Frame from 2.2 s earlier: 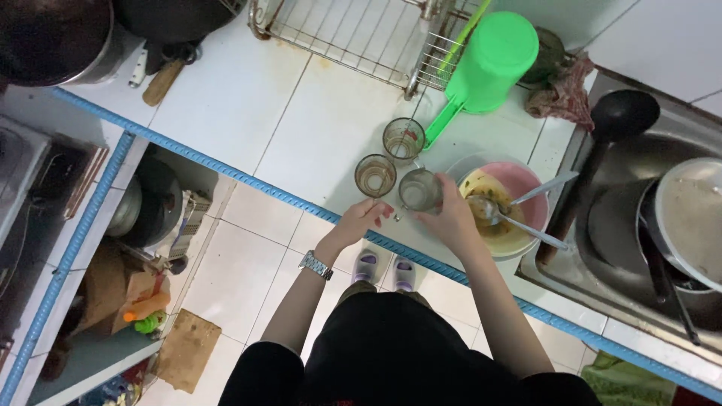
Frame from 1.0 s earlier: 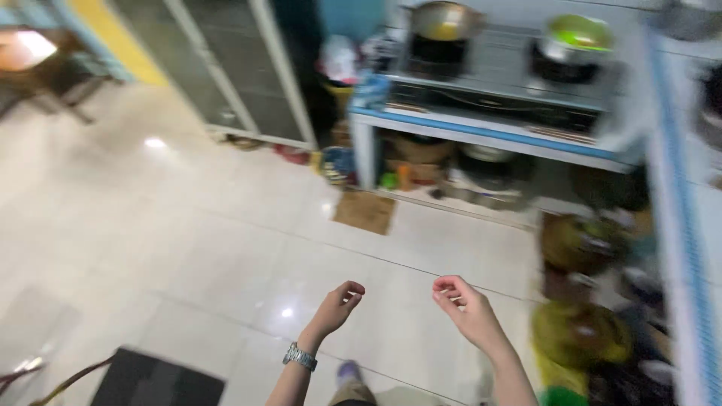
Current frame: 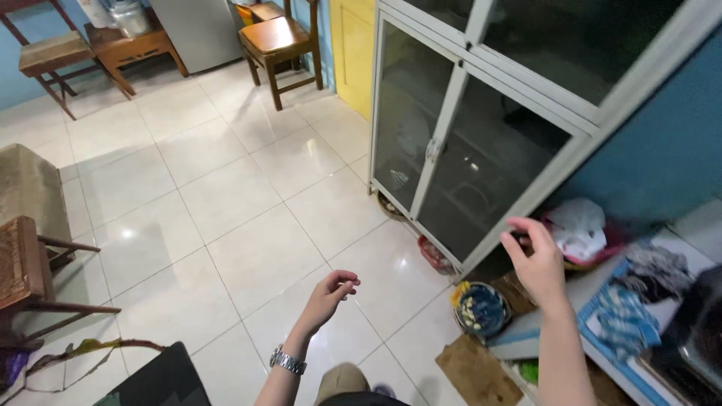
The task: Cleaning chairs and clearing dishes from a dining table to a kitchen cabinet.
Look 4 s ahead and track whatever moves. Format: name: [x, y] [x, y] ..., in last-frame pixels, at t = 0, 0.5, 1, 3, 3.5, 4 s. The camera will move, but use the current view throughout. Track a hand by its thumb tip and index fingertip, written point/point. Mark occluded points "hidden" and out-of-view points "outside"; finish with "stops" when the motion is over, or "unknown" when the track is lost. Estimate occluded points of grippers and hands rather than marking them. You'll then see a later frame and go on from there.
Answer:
left-hinged glass cabinet door: [434, 14] [434, 14] outside hidden outside outside
right-hinged glass cabinet door: [581, 45] [581, 45] [630, 29] hidden hidden hidden
left hand: [351, 284]/[355, 277] [398, 88]/[404, 80] outside unknown
right hand: [502, 236]/[509, 223] [479, 36]/[501, 3] outside unknown

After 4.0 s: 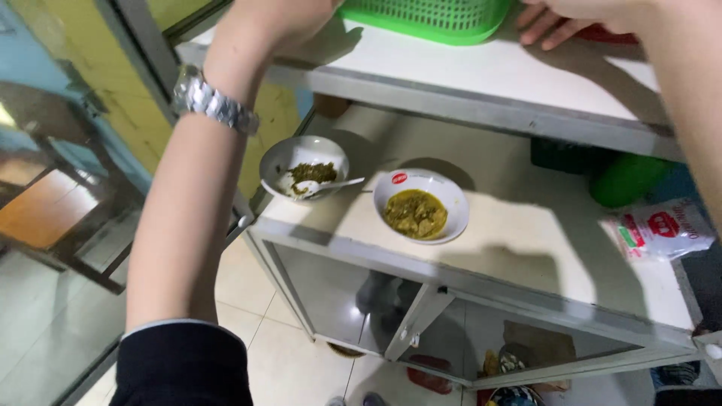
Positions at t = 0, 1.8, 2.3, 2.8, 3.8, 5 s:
green perforated plastic basket: [423, 17] outside [468, 8] hidden hidden hidden
white bowl of yellow curry with red logo: [420, 208] [420, 208] [420, 208] [420, 208] [380, 144] [250, 186]

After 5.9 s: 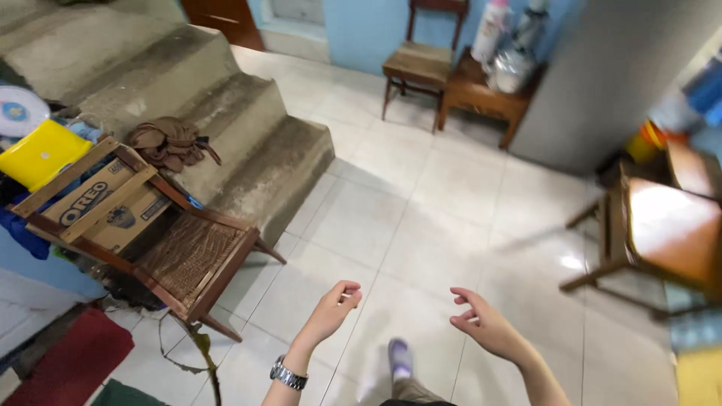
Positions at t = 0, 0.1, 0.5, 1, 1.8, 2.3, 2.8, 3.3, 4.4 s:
left hand: [356, 296]/[359, 290] [366, 262]/[366, 258] [343, 154]/[346, 155] [347, 40]/[349, 43] outside outside outside outside outside
right hand: [455, 320]/[453, 293] [448, 270]/[450, 249] [394, 135]/[392, 126] [383, 45]/[383, 46] outside outside outside outside outside

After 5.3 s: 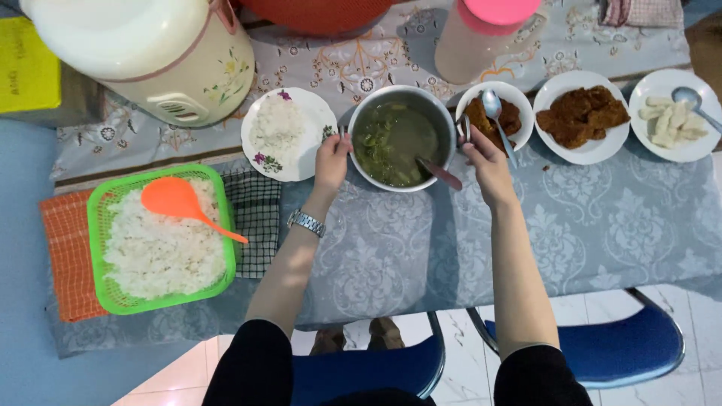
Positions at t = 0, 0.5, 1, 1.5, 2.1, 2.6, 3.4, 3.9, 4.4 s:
metal pot of green soup with ladle: [402, 139] [395, 176] [317, 389] outside outside outside outside outside outside
left hand: [347, 140]/[352, 149] [342, 185]/[350, 188] [268, 389]/[283, 382] outside outside outside outside outside outside
right hand: [464, 146]/[470, 128] [462, 164]/[461, 148] [428, 278]/[415, 257] outside outside outside outside outside outside

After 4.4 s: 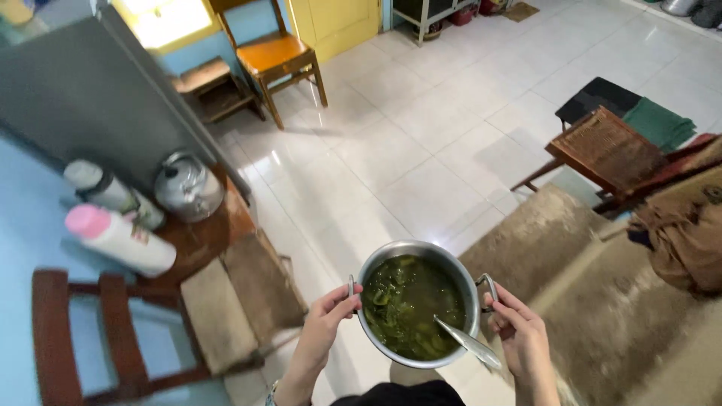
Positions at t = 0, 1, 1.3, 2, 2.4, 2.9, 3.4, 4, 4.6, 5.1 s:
metal pot of green soup with ladle: [417, 303] [467, 33] outside outside outside outside outside outside outside outside
left hand: [354, 299]/[363, 288] [438, 4]/[444, 9] outside outside outside outside outside outside outside outside
right hand: [500, 308]/[491, 285] [507, 34]/[509, 33] outside outside outside outside outside outside outside outside

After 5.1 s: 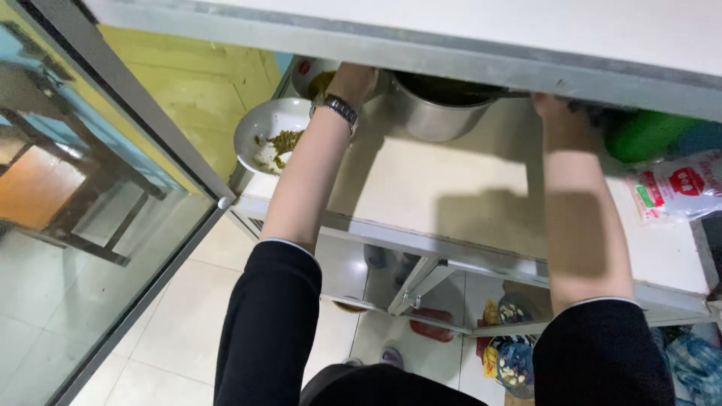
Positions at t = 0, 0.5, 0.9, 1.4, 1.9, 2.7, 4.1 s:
metal pot of green soup with ladle: [446, 104] [435, 85] [435, 85] hidden hidden hidden hidden
left hand: [389, 38]/[399, 48] [346, 70]/[348, 51] [248, 350]/[253, 325] outside outside outside unknown
right hand: [538, 49]/[533, 48] [521, 62]/[523, 60] [304, 296]/[289, 287] outside outside outside unknown

